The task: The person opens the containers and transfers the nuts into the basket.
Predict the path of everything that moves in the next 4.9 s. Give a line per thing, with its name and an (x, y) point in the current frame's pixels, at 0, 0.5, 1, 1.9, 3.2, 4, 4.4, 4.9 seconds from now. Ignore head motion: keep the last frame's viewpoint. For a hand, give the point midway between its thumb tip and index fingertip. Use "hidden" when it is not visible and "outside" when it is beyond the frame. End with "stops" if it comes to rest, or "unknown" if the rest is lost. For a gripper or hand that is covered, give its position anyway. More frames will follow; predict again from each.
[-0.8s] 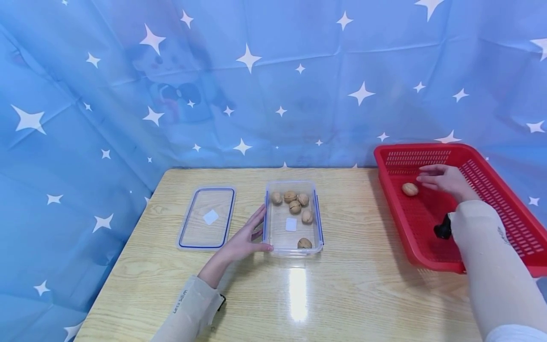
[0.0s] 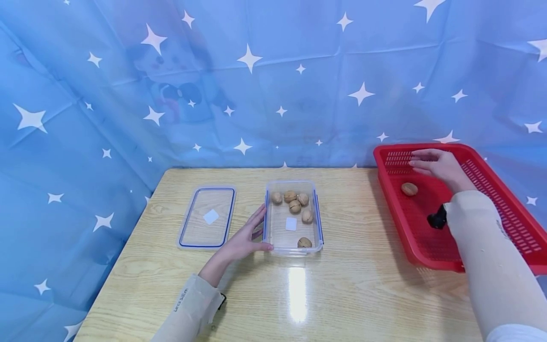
right hand: (420, 157) (410, 146) (399, 140) (376, 138) (344, 152) (329, 166) (323, 173) (314, 180)

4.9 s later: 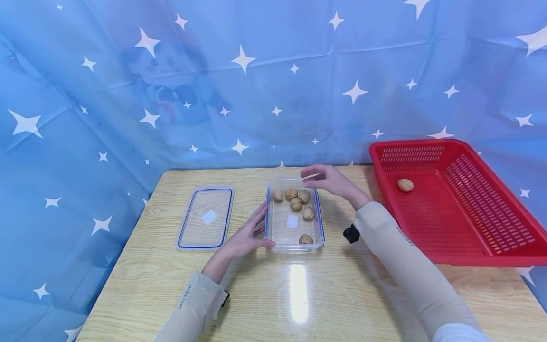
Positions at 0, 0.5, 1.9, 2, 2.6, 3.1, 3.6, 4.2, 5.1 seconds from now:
walnut: (296, 204) (296, 204) (276, 216) (276, 216) (277, 216) (277, 215) (277, 211) (279, 200) (290, 184)
right hand: (310, 179) (298, 188) (285, 214) (284, 215) (283, 215) (282, 213) (282, 210) (285, 200) (296, 183)

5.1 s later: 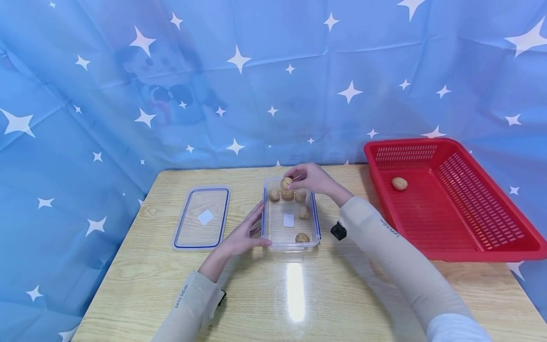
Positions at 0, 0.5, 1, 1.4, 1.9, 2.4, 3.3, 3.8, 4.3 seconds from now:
walnut: (286, 183) (301, 164) (319, 153) (334, 145) (358, 141) (380, 142) (403, 154) (410, 165) (413, 177)
right hand: (293, 182) (308, 163) (326, 151) (341, 143) (366, 138) (389, 140) (412, 152) (418, 163) (421, 176)

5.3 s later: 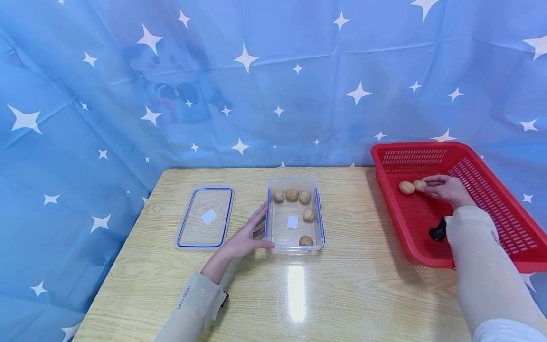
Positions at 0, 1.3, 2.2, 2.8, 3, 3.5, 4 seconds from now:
right hand: (428, 184) (433, 167) (423, 155) (412, 148) (409, 146) (395, 139) (378, 137)

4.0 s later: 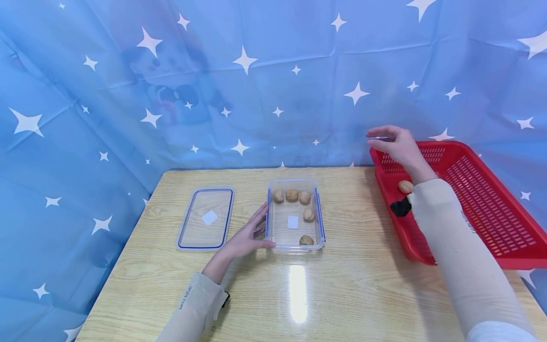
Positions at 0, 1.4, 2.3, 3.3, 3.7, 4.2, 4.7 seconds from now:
right hand: (377, 136) (332, 156) (315, 173) (297, 189) (293, 193) (286, 199) (287, 207)

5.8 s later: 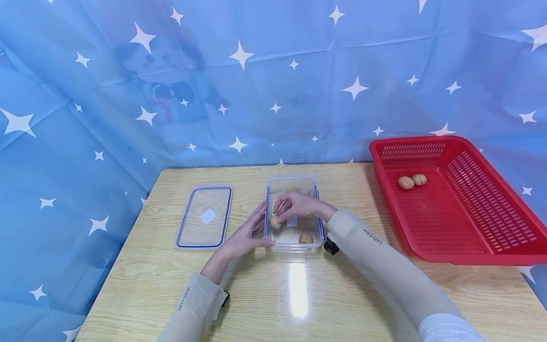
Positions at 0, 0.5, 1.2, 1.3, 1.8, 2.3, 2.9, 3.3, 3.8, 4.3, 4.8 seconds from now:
walnut: (276, 221) (276, 223) (278, 208) (278, 205) (279, 196) (286, 185) (296, 172) (305, 165) (321, 154) (338, 148) (359, 144)
right hand: (283, 218) (282, 220) (284, 207) (285, 204) (287, 194) (293, 182) (305, 170) (315, 163) (330, 152) (348, 146) (370, 141)

